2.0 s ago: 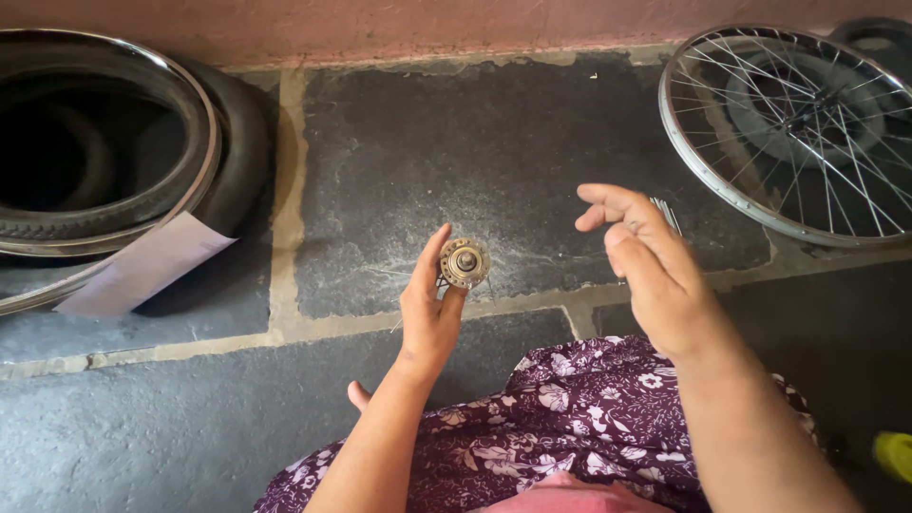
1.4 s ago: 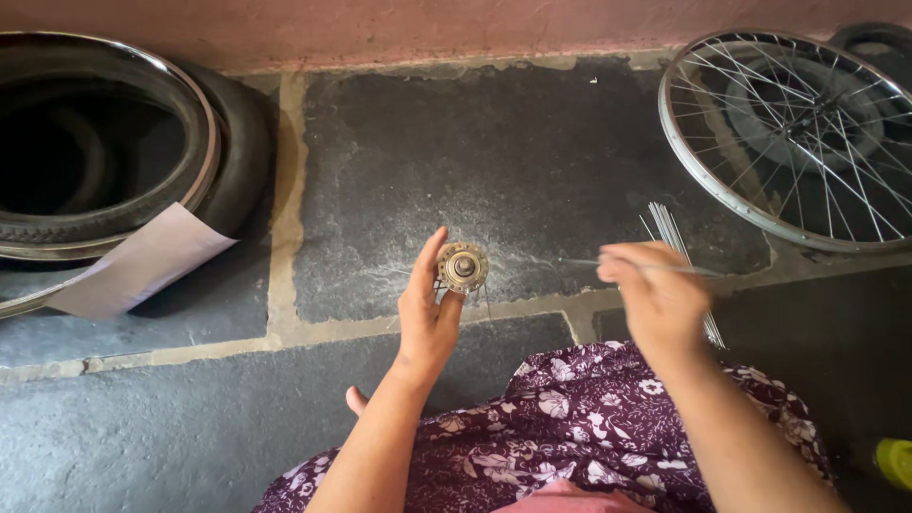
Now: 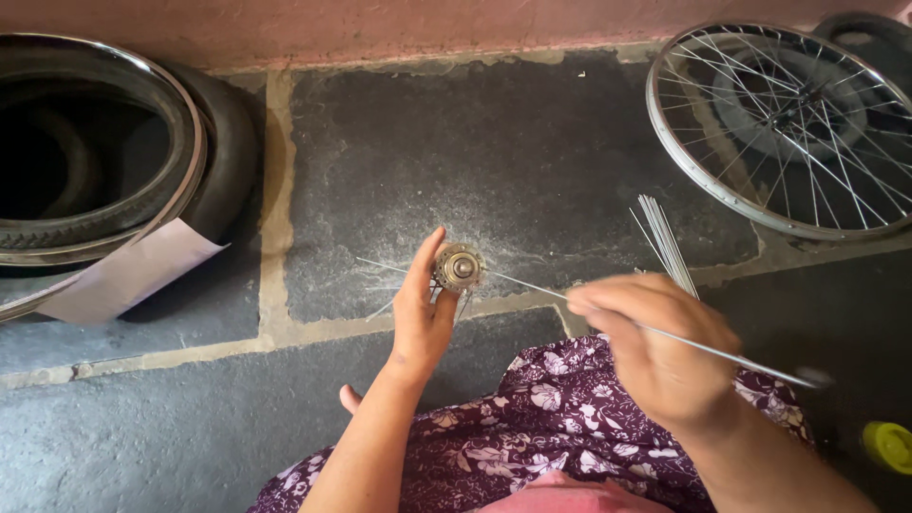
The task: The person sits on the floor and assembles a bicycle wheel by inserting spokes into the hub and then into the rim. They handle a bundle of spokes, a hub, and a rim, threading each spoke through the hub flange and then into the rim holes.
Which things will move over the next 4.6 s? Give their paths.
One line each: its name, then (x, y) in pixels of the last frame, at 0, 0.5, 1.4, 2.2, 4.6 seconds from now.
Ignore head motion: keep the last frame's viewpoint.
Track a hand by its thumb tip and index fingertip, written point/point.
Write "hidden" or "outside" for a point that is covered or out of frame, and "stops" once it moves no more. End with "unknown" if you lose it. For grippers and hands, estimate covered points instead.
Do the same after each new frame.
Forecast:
metal wheel hub: (457, 268) (458, 266) (459, 270) (488, 289) hidden
bare silver wheel rim: (60, 177) (60, 177) (60, 177) (60, 177) (13, 150)
thin steel spoke: (648, 326) hidden hidden (586, 127) hidden
left hand: (452, 289)/(438, 233) (454, 289)/(435, 229) (463, 292)/(412, 236) (484, 299)/(462, 262) outside
right hand: (587, 305)/(599, 288) (523, 268)/(518, 238) (487, 287)/(492, 284) (532, 250)/(512, 227) unknown

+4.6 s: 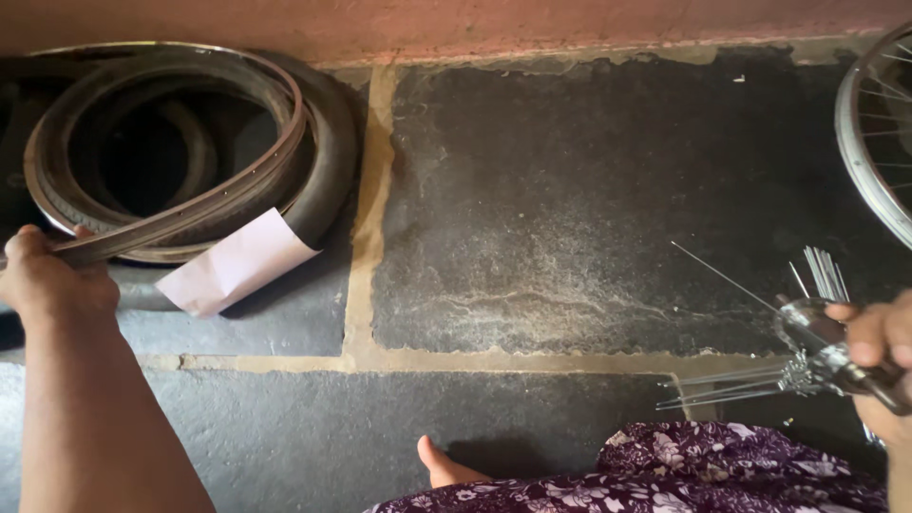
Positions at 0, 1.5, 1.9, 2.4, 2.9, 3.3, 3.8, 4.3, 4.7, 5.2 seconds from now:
metal wheel hub: hidden (788, 431) outside outside outside outside outside outside outside outside
bare silver wheel rim: (135, 157) (360, 171) hidden hidden hidden hidden outside hidden hidden outside
left hand: (13, 206)/(15, 205) (166, 194)/(122, 154) (364, 231)/(356, 204) (671, 473)/(611, 392) outside outside outside/(614, 448) outside outside outside/(657, 510)

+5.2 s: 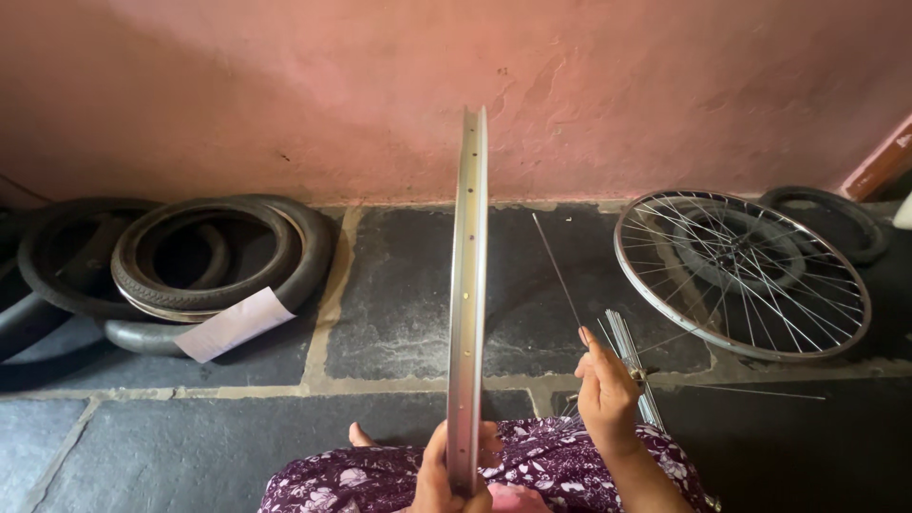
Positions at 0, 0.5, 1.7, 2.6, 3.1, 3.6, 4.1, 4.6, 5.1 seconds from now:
metal wheel hub: (633, 378) (625, 373) (580, 348) (555, 388) (566, 377) (576, 365) (566, 353) (555, 352) (466, 344)
bare silver wheel rim: (467, 302) (473, 304) (468, 304) (455, 283) (456, 282) (467, 290) (463, 285) (458, 287) (457, 261)
thin steel spoke: (560, 278) (549, 268) (513, 264) (473, 277) (493, 276) (512, 276) (502, 279) (503, 300) (466, 251)
left hand: (475, 483)/(473, 420) (485, 477)/(463, 430) (481, 474)/(461, 432) (404, 400)/(381, 326) (433, 163)/(441, 142) (457, 237)/(451, 193) (452, 245)/(444, 200) (449, 248)/(439, 202) (468, 235)/(464, 217)
right hand: (592, 357)/(586, 329) (583, 347)/(576, 321) (546, 328)/(538, 301) (523, 382)/(515, 347) (526, 392)/(519, 359) (543, 356)/(539, 327) (536, 349)/(527, 319) (522, 344)/(515, 315) (466, 302)/(460, 267)

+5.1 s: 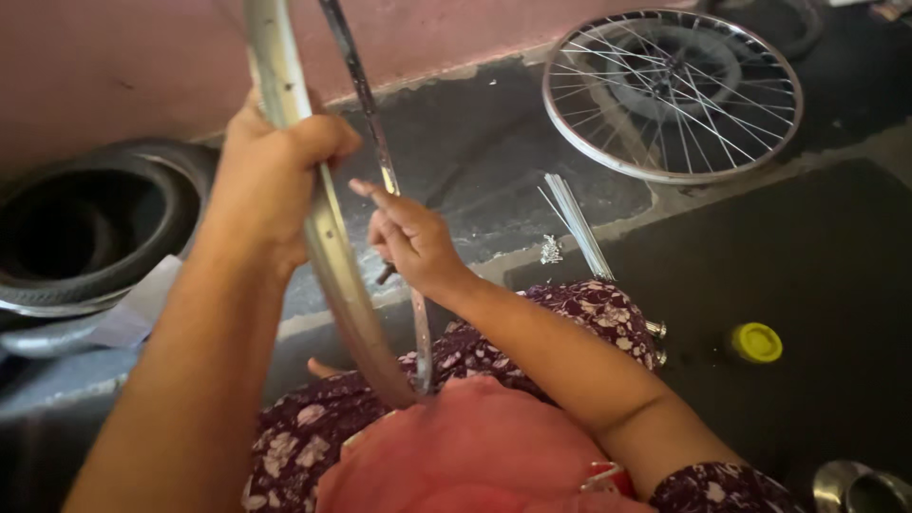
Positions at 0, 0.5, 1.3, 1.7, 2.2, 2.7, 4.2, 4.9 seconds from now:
metal wheel hub: (395, 265) (368, 235) (383, 233) (378, 235) (368, 242) (379, 254) (393, 258) (393, 257)
bare silver wheel rim: (342, 178) (324, 159) (325, 171) (321, 163) (324, 171) (325, 165) (332, 158) (333, 159)
thin steel spoke: (360, 160) (253, 89) (272, 109) (265, 108) (304, 134) (320, 163) (339, 195) (341, 194)
left hand: (343, 142)/(332, 119) (316, 159)/(302, 134) (325, 166)/(308, 139) (323, 173)/(306, 150) (354, 185)/(343, 159) (362, 206)/(355, 192) (378, 236)/(374, 222) (380, 235)/(373, 224)
right hand: (382, 219)/(362, 181) (484, 201)/(481, 189) (474, 142)/(461, 132) (563, 236)/(565, 231) (521, 232)/(527, 214) (527, 225)/(526, 223) (525, 241)/(519, 239) (513, 232)/(518, 242)

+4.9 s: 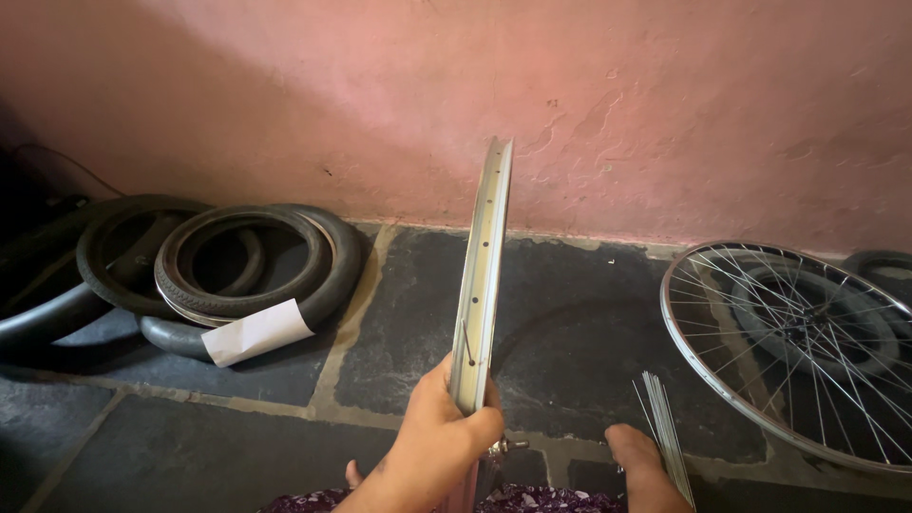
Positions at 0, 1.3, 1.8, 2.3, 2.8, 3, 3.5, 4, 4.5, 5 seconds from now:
metal wheel hub: (496, 446) (490, 491) (492, 501) (486, 506) (487, 507) (490, 509) (489, 504) (481, 436) (476, 439) (473, 427)
bare silver wheel rim: (477, 325) (474, 357) (476, 357) (472, 355) (472, 356) (474, 354) (473, 350) (473, 333) stops
thin steel spoke: (470, 359) (473, 353) (474, 360) (472, 360) (471, 359) (470, 359) (470, 360) (467, 318) (460, 318) (454, 319)
small spoke nipple: hidden (459, 320) (452, 324) (454, 326) (455, 327) (455, 328) (454, 329) (461, 286) (456, 285) (450, 289)
left hand: (491, 416)/(489, 402) (496, 414)/(491, 398) (504, 414)/(510, 384) (511, 408)/(513, 363) (510, 405)/(511, 378) (509, 408)/(511, 368) (514, 405)/(511, 366) (491, 372)/(498, 347) (483, 370)/(490, 346) (476, 372)/(484, 351)
right hand: (605, 431)/(606, 443) (469, 330)/(471, 313) (468, 341)/(464, 321) (448, 352)/(509, 268) (462, 336)/(512, 270) (459, 342)/(528, 267) (459, 341)/(511, 277) (550, 407)/(559, 390) (489, 415)/(495, 401) (477, 401)/(484, 394)

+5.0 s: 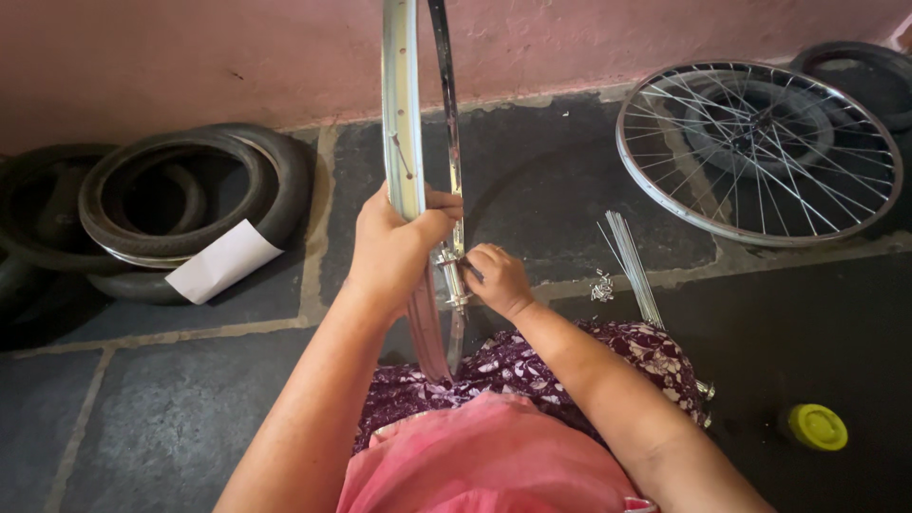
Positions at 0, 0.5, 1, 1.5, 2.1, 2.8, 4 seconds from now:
metal wheel hub: (453, 278) (472, 250) (503, 216) (529, 221) (489, 219) (467, 199) (476, 211)
bare silver wheel rim: (423, 178) (421, 143) (454, 123) (451, 195) (456, 177) (428, 187) (431, 193)
thin steel spoke: (408, 171) (454, 167) (491, 164) (513, 148) (490, 157) hidden hidden
thin steel spoke: hidden hidden (547, 306) (496, 322) (502, 314) (488, 217) hidden
small spoke nipple: (395, 138) (386, 90) hidden hidden hidden hidden hidden
left hand: (441, 218)/(446, 198) (422, 144)/(396, 115) (475, 267)/(462, 252) (488, 247)/(469, 204) (471, 231)/(461, 179) (445, 223)/(438, 171) (449, 266)/(427, 233)
right hand: (455, 260)/(459, 251) (508, 243)/(483, 219) (513, 221)/(504, 222) (530, 222)/(525, 212) (497, 256)/(492, 258) (489, 199)/(484, 199) (475, 209)/(470, 211)

